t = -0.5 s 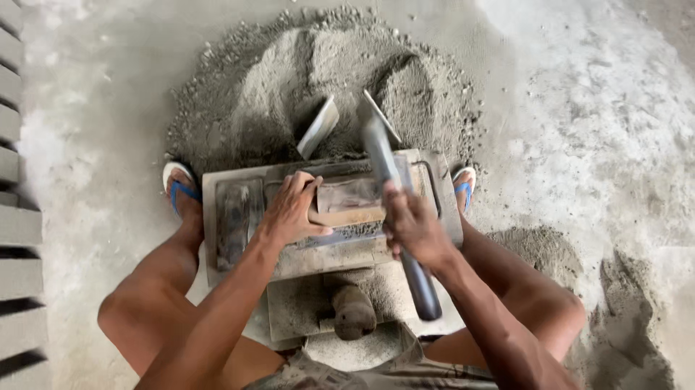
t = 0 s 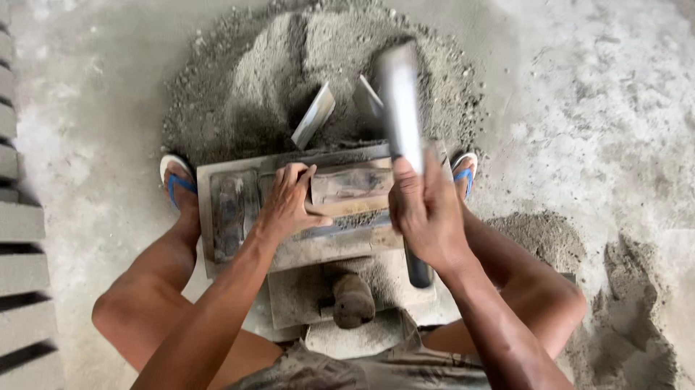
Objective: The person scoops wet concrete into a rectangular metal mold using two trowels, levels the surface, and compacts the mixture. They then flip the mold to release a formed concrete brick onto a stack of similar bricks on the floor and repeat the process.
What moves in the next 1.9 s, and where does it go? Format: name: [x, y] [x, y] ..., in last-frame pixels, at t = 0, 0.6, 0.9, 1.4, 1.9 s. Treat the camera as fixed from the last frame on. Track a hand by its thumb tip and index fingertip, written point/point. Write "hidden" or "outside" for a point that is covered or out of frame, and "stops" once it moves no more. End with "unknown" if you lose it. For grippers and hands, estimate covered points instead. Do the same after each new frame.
gray metal pipe: [408, 168] [386, 222] [383, 231] [424, 244] [424, 169]
left hand: [328, 230]/[313, 175] [331, 227]/[317, 174] [333, 227]/[316, 173] [355, 218]/[328, 160] [370, 202]/[366, 176]
right hand: [402, 176]/[397, 180] [373, 187]/[367, 217] [375, 208]/[367, 249] [422, 215]/[407, 243] [415, 189]/[404, 175]

